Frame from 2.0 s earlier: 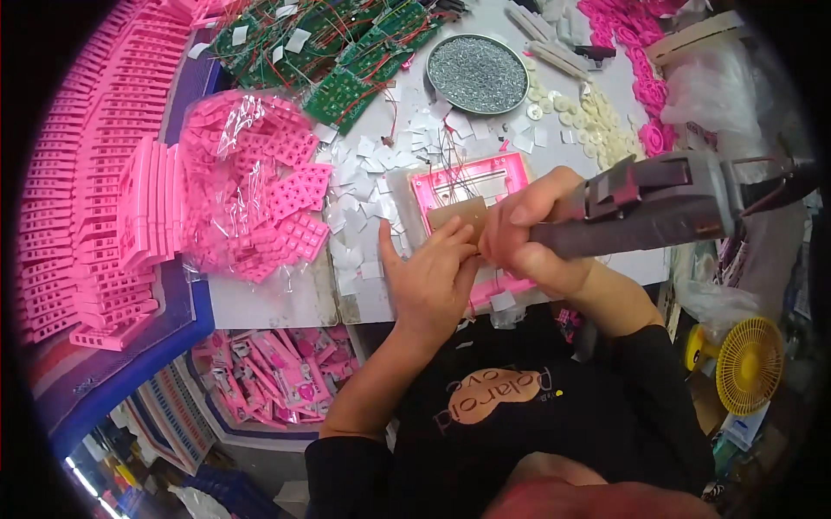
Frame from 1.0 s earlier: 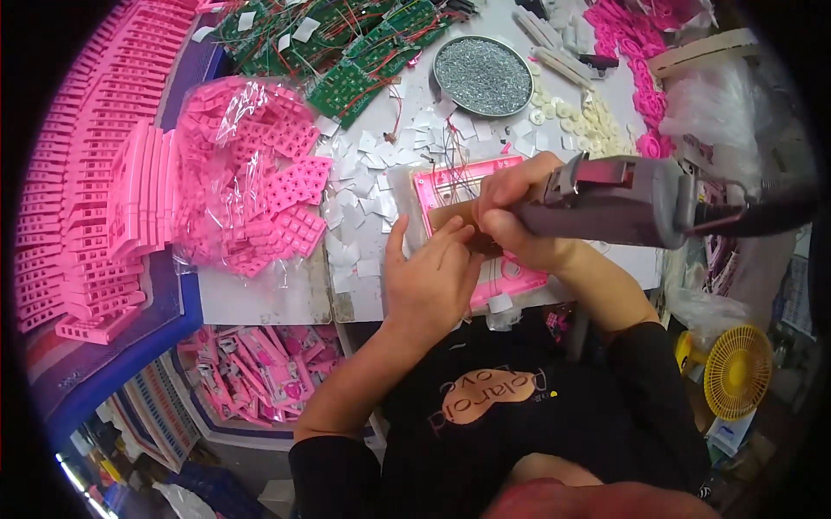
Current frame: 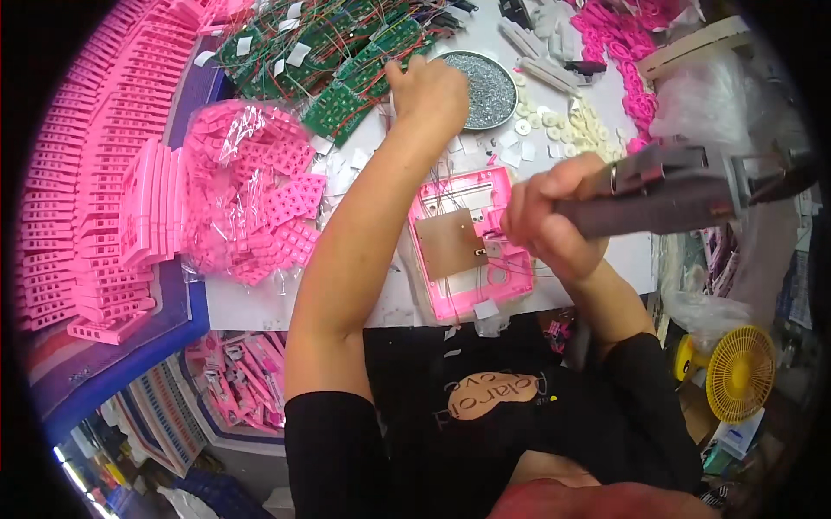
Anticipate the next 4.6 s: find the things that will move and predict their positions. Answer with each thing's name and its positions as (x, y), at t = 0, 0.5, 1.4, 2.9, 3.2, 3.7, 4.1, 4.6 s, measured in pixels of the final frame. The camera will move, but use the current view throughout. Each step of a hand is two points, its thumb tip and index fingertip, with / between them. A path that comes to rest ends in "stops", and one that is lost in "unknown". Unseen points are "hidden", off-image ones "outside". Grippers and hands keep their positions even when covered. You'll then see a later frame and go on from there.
gray electric screwdriver: (643, 195) (585, 249) (579, 254) (548, 188) (532, 181) (583, 91) stops
left hand: (452, 94)/(451, 89) (463, 65)/(442, 75) (440, 292)/(438, 283) (457, 301)/(440, 257) (457, 303)/(442, 258) (463, 280)/(460, 273) (451, 284)/(448, 273) (462, 274)/(454, 265)
right hand: (539, 228)/(545, 175) (465, 291)/(472, 252) (457, 298)/(459, 262) (409, 238)/(417, 209) (412, 246)/(413, 205) (508, 274)/(504, 223) (467, 268)/(464, 259) (470, 270)/(471, 260)

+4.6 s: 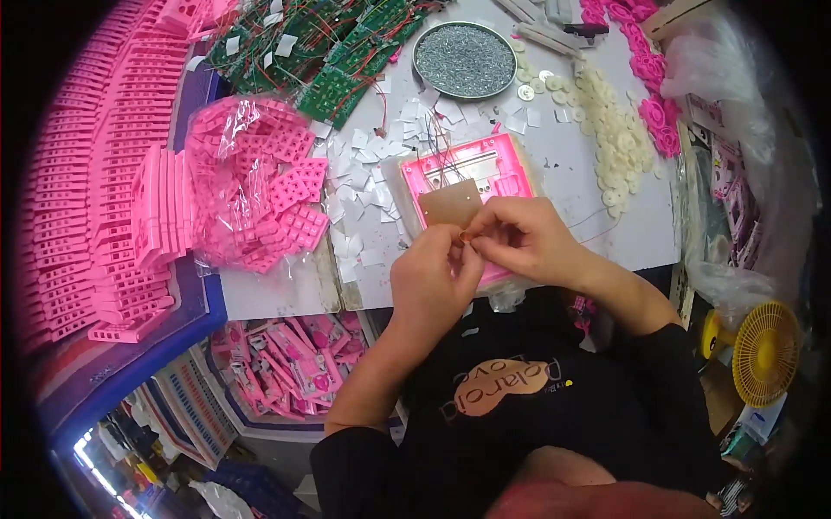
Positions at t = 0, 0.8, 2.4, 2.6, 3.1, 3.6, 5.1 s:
small brown wired board: (464, 237) (461, 242) hidden (465, 259) (465, 257) hidden hidden
left hand: (470, 248)/(461, 240) (438, 254)/(439, 246) (454, 261)/(458, 247) (411, 264)/(399, 254) (424, 250)/(435, 251) (445, 255)/(443, 241) (494, 292)/(500, 281)
right hand: (478, 244)/(477, 233) (482, 240)/(479, 231) (484, 277)/(476, 265) (489, 286)/(475, 266) (485, 290)/(475, 271) (473, 258)/(483, 246) (536, 275)/(528, 256)

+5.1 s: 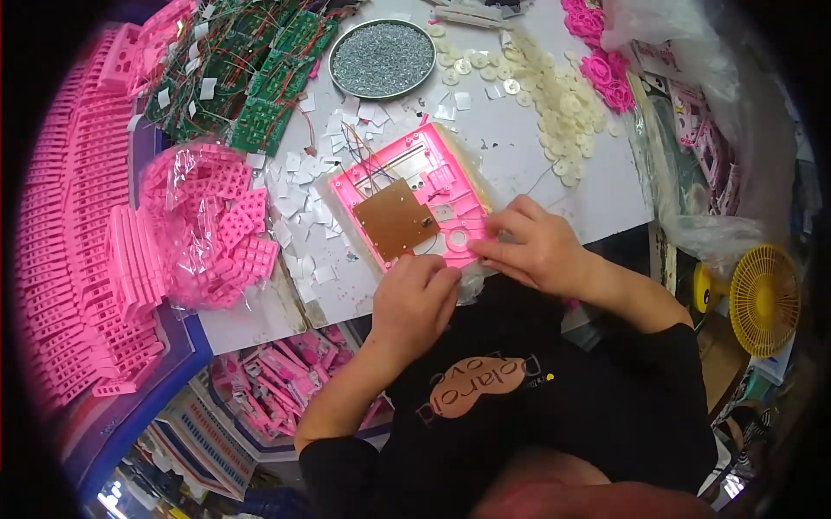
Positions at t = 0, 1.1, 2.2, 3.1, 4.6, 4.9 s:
left hand: (451, 287)/(454, 275) (453, 290)/(478, 260) (379, 168)/(369, 161) (393, 177)/(388, 173) (405, 177)/(395, 174) (407, 178)/(398, 174)
right hand: (493, 262)/(479, 244) (495, 255)/(480, 240) (400, 178)/(401, 163) (441, 207)/(437, 199) (432, 183)/(431, 171) (444, 199)/(436, 192)

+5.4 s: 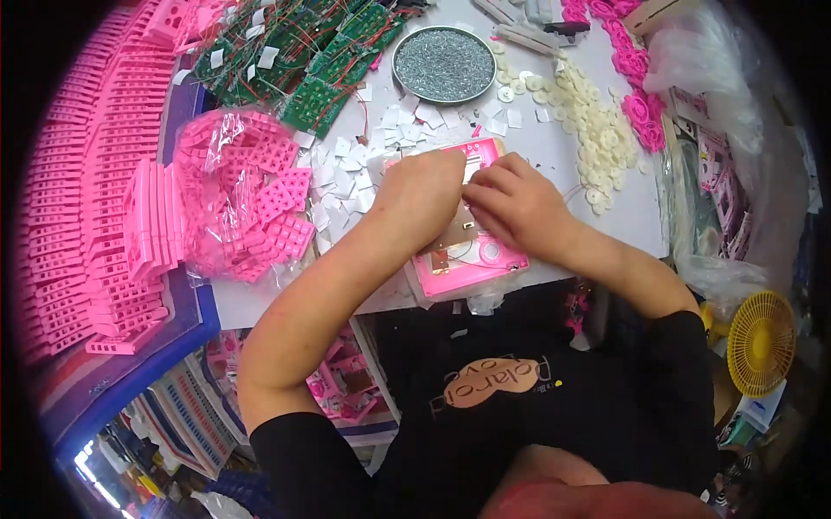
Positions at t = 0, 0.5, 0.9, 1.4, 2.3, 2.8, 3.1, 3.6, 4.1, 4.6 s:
brown circuit board with wires: (448, 227) (448, 227) (448, 227) (448, 227) (448, 227) (442, 221) (438, 221) (442, 222) (430, 228) hidden
long light gray plastic part: (527, 40) (527, 40) (527, 40) (527, 40) (527, 40) (527, 40) (527, 40) (524, 37) (437, 211) (433, 225)
left hand: (454, 176)/(444, 174) (387, 142)/(374, 136) (408, 160)/(400, 153) (421, 164)/(413, 159) (429, 198)/(425, 189) (419, 206)/(419, 195) (431, 214)/(432, 206) (413, 206)/(410, 203) (410, 204)/(408, 196) (417, 217)/(424, 204)
right hand: (481, 211)/(469, 191) (495, 210)/(478, 191) (464, 188)/(468, 176) (460, 171)/(469, 167) (452, 195)/(448, 175) (469, 220)/(451, 176) (460, 227)/(435, 183) (534, 46)/(528, 21) (461, 233)/(428, 181) (470, 235)/(438, 205)

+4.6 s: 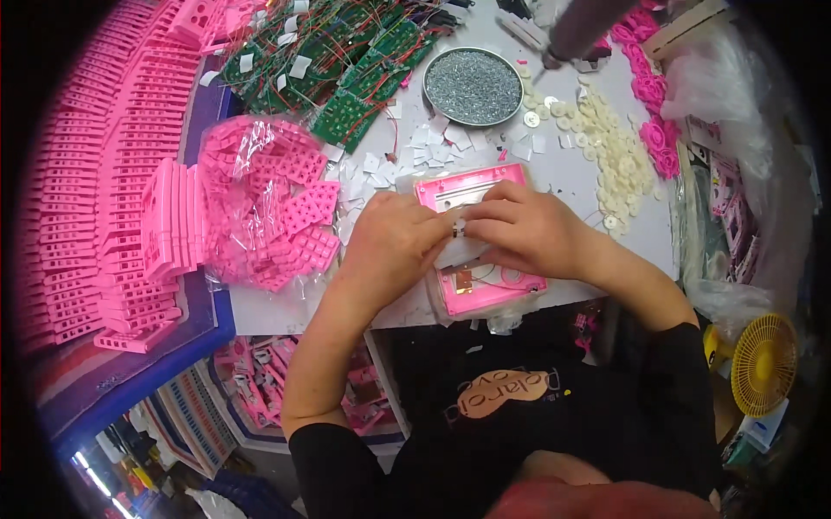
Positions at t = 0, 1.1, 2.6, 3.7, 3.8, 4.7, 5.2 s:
gray electric screwdriver: (584, 22) (584, 22) (690, 244) (610, 249) (609, 252) (610, 311) (637, 46)
long light gray plastic part: (460, 247) (455, 244) (482, 234) (463, 250) (463, 249) (462, 248) (473, 240)
left hand: (444, 238)/(452, 225) (451, 223)/(444, 217) (481, 256)/(481, 250) (469, 269)/(451, 237) (471, 268)/(451, 237) (476, 270)/(458, 238) (468, 268)/(455, 236)
right hand: (494, 258)/(466, 227) (479, 266)/(466, 230) (609, 288)/(613, 224) (486, 267)/(492, 226) (486, 267)/(491, 234) (472, 298)/(480, 269) (506, 272)/(463, 208)

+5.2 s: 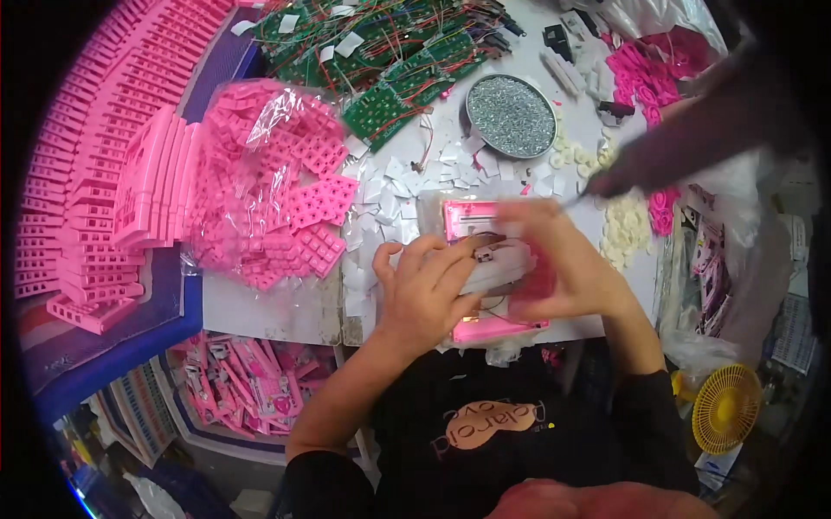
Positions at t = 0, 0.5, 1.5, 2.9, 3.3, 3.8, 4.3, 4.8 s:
gray electric screwdriver: (695, 130) (695, 130) (695, 130) (702, 207) (626, 181) (677, 101) stops
pink plastic toy casing: (497, 270) (497, 270) (497, 270) (495, 273) (494, 275) (256, 410) hidden hidden
brown circuit board with wires: (480, 241) (485, 267) (486, 265) (493, 274) (490, 278) (249, 430) hidden hidden
long light gray plastic part: (491, 269) (496, 217) (508, 215) (512, 217) (396, 294) (239, 397) hidden hidden
magenta plastic ring piece: hidden hidden hidden hidden hidden hidden (612, 162) (528, 282)
left hand: (475, 295)/(473, 262) (480, 279)/(479, 226) (473, 218)/(468, 186) (505, 236)/(509, 219) (496, 234)/(504, 211) (250, 405)/(248, 365) (523, 280)/(518, 247) (491, 298)/(482, 277)
right hand: (522, 306)/(496, 237) (518, 208)/(527, 185) (557, 185)/(536, 158) (585, 215)/(603, 165) (521, 198)/(532, 179) (636, 106)/(640, 101) (602, 178)/(612, 141) (536, 276)/(546, 272)

